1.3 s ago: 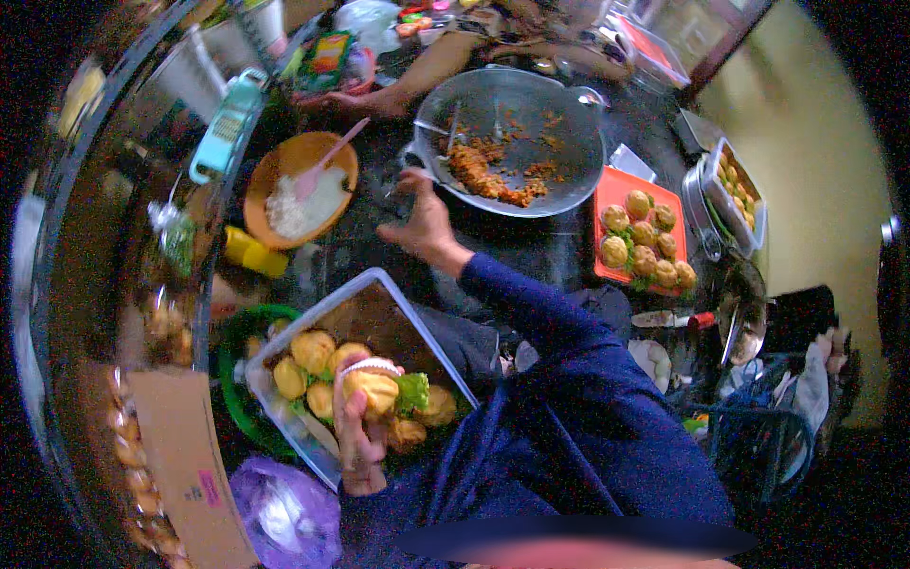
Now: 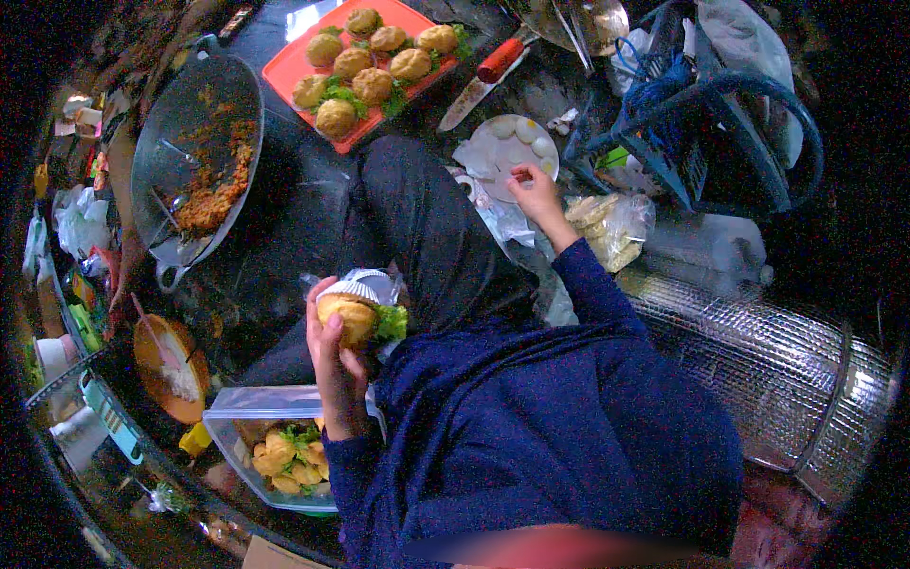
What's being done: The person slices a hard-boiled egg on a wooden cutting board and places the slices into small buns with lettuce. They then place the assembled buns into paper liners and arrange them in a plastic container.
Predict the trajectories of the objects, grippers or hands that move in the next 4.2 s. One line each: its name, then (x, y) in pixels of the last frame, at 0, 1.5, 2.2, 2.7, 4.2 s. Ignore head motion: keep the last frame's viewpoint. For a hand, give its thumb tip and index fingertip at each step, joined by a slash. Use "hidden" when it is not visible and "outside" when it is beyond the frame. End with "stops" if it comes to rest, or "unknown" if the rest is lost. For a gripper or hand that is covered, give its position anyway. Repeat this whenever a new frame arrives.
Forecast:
bun with lettuce in paper liner: (351, 316) (421, 197) (383, 194) (391, 271) (406, 181)
left hand: (336, 315)/(329, 280) (441, 210)/(421, 179) (404, 189)/(387, 175) (414, 298)/(374, 255) (420, 192)/(402, 159)
right hand: (503, 179)/(510, 170) (507, 179)/(515, 170) (464, 146)/(459, 141) (467, 146)/(461, 139) (483, 120)/(489, 110)

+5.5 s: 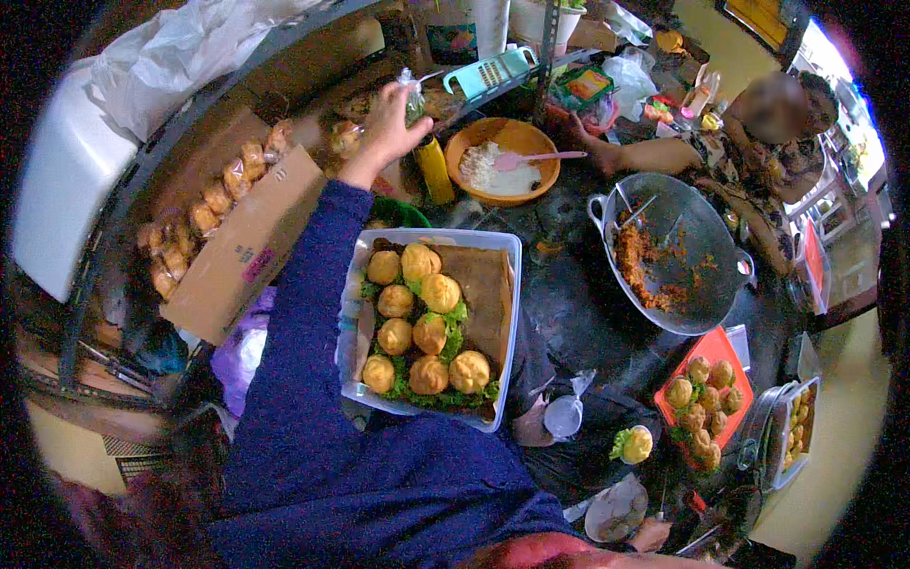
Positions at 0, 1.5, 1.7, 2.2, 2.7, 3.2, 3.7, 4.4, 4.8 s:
small plastic bag of greens: (409, 100) (356, 263) (348, 269) (368, 271) (399, 183) (394, 101) (379, 101) (379, 108) (379, 108)
floral knife with white handle: hidden (480, 105) (473, 112) (522, 112) (682, 264) (714, 410) (721, 393) (689, 383) (650, 356)
wooden cutting board: (363, 114) (363, 114) (376, 100) (373, 78) (530, 164) (637, 288) (634, 279) (703, 309) (662, 293)
left hand: (429, 123)/(412, 86) (374, 277)/(357, 248) (367, 286)/(351, 257) (375, 285)/(363, 252) (408, 194)/(392, 157) (426, 113)/(416, 96) (434, 113)/(424, 97) (547, 360)/(571, 337) (506, 307)/(520, 299)
right hand: (646, 521)/(654, 527) (446, 129)/(455, 139) (445, 126)/(453, 132) (485, 122)/(495, 127) (656, 265)/(657, 258) (703, 397)/(699, 391) (687, 406)/(682, 395) (648, 366)/(643, 364) (599, 344)/(593, 349)

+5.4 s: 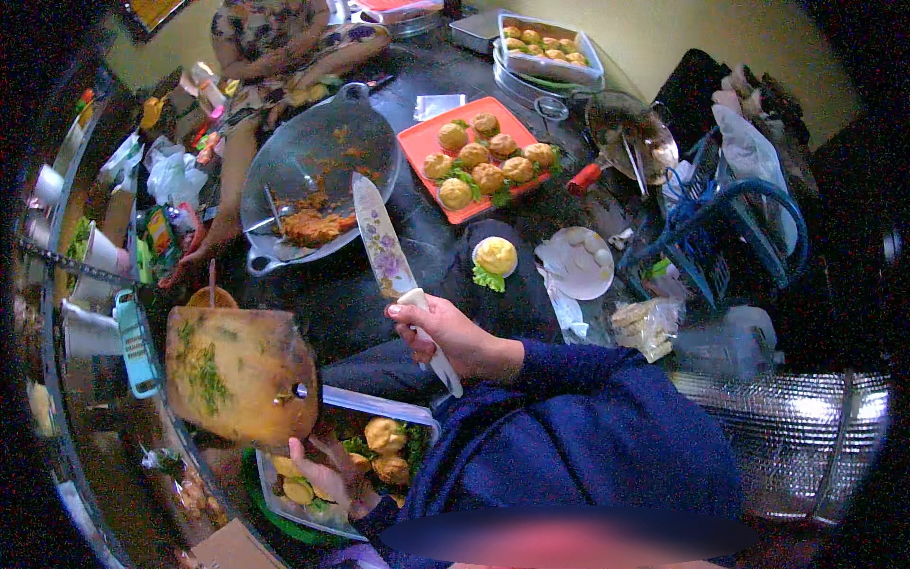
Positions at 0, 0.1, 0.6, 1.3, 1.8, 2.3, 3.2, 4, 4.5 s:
floral knife with white handle: (395, 273) (400, 273) (403, 283) (402, 264) (387, 268) (371, 269) (370, 272) (218, 340) (158, 452)
wooden cutting board: (242, 374) (237, 382) (245, 394) (228, 424) (189, 450) (172, 455) (171, 456) (172, 459) (163, 467)
left hand: (293, 438)/(302, 421) (289, 442)/(301, 427) (293, 460)/(295, 435) (286, 475)/(278, 458) (233, 489)/(228, 478) (197, 486)/(195, 476) (205, 506)/(196, 496) (193, 497)/(193, 484) (174, 493)/(178, 478)
right hand: (387, 309)/(398, 321) (393, 307)/(404, 321) (404, 306)/(399, 312) (412, 278)/(405, 284) (402, 278)/(394, 286) (384, 281)/(384, 285) (384, 284)/(379, 291) (245, 344)/(242, 336) (167, 434)/(155, 424)

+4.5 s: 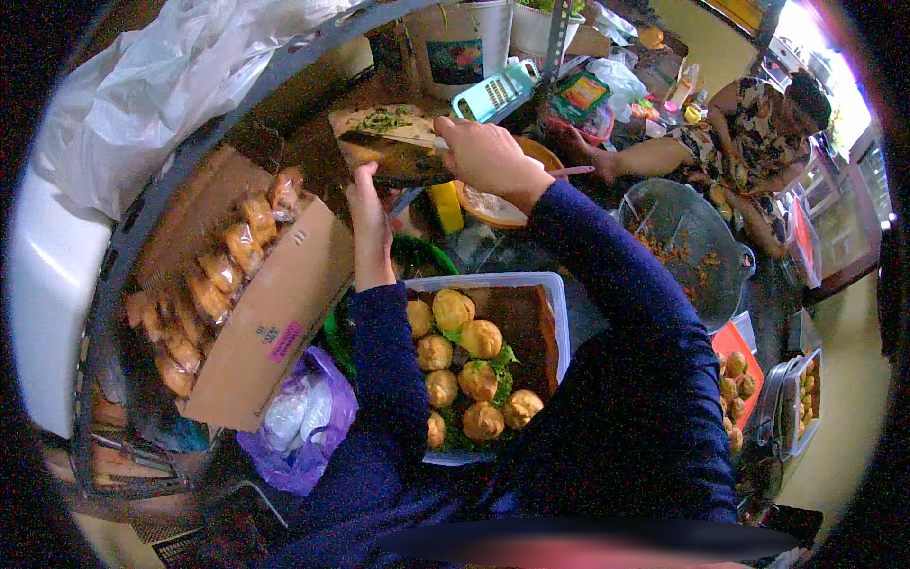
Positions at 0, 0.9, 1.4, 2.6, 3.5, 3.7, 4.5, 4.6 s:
floral knife with white handle: (415, 138) (420, 130) (408, 142) (736, 328) outside (683, 563) (648, 515) (649, 518)
wooden cutting board: (391, 142) (394, 156) (378, 147) (565, 263) (615, 517) (616, 510) (601, 477) (600, 477)
stack of paper liners in plastic wrap: (605, 431) (605, 431) (605, 431) (605, 431) (600, 412) (595, 401) (615, 365) (615, 365)
left hand: (368, 161)/(385, 164) (372, 176)/(381, 184) (368, 172)/(376, 178) (417, 213)/(451, 209) (587, 405)/(589, 390) (581, 394)/(586, 385) (619, 343)/(636, 331) (637, 363)/(653, 351)
right hand: (446, 151)/(450, 133) (431, 145)/(433, 135) (454, 157)/(443, 138) (723, 340)/(716, 326) outside/(639, 562) (645, 568)/(635, 555) (618, 522)/(612, 522) (621, 523)/(615, 525)

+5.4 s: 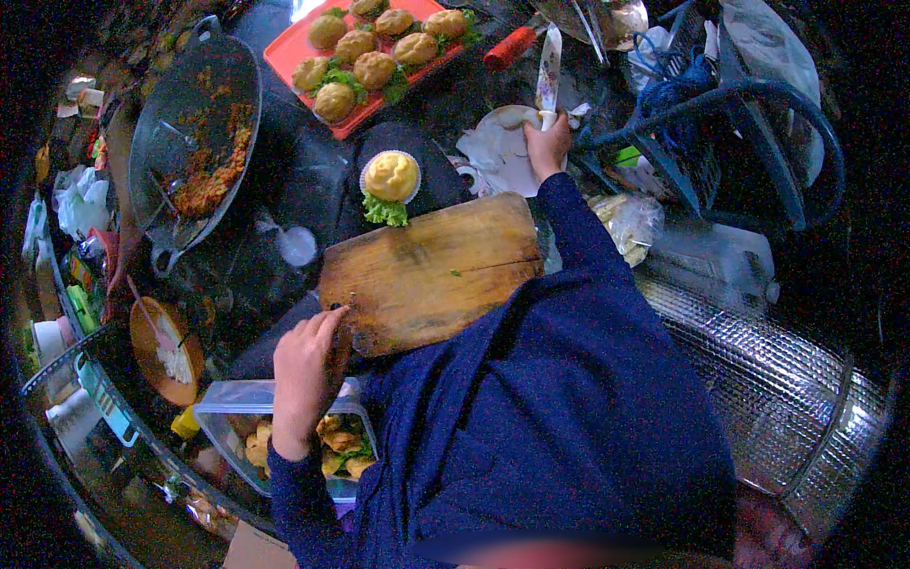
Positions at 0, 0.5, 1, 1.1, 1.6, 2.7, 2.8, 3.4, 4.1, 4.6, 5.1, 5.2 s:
floral knife with white handle: (549, 85) (549, 80) (558, 122) (492, 171) (543, 182) (496, 254) (495, 263) (456, 279) (452, 294) (452, 291) (448, 285) (448, 284)
wooden cutting board: (429, 275) (426, 277) (391, 305) (391, 305) (421, 288) (440, 264) stops
peeled hard-boiled egg: hidden (534, 118) (504, 192) (450, 257) (434, 282) (447, 265) (448, 264) (422, 285) stops
left hand: (337, 343)/(341, 309) (365, 351)/(362, 323) (436, 306)/(421, 261) (446, 295)/(429, 253) (444, 295)/(423, 254) (454, 278)/(439, 253) (456, 277)/(439, 253) (430, 293)/(411, 272) (427, 303)/(411, 282) (428, 302)/(415, 287) stops
right hand: (525, 121)/(554, 111) (523, 121)/(558, 108) (503, 210)/(533, 169) (452, 270)/(482, 218) (523, 244)/(544, 213) (534, 291)/(527, 265) (533, 302)/(523, 275) (513, 317)/(492, 288) (520, 330)/(489, 297) (522, 325)/(489, 288) (515, 316)/(483, 282) (513, 313)/(485, 283)

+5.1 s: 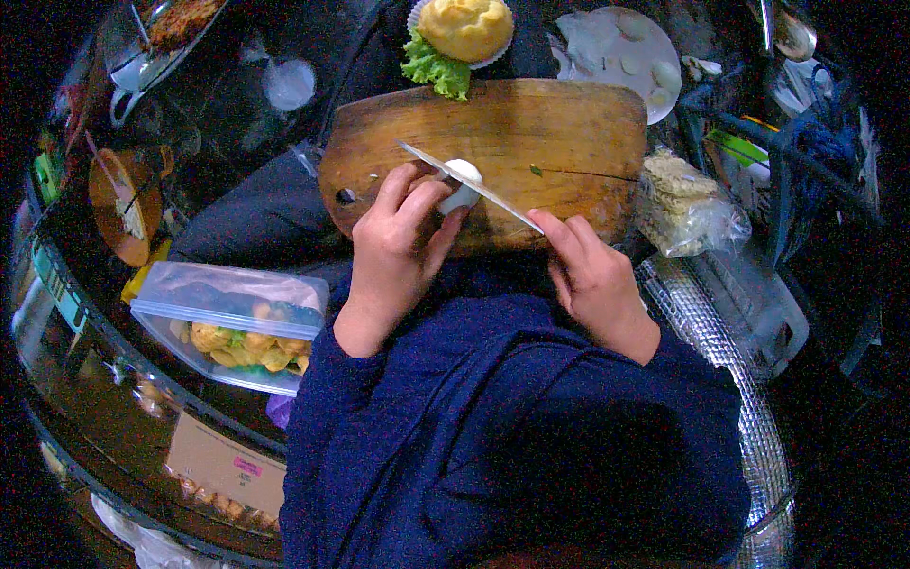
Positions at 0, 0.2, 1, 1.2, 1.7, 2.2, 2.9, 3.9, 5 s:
floral knife with white handle: (483, 193) (484, 190) (483, 184) (485, 185) (494, 193) (519, 215) (511, 192) (466, 200) (457, 183)
right hand: (552, 263)/(533, 211) (551, 259)/(535, 212) (544, 249)/(532, 206) (548, 252)/(536, 208) (548, 259)/(542, 216) (561, 282)/(559, 241) (552, 261)/(550, 223) (529, 273)/(519, 224) (518, 260)/(508, 212)

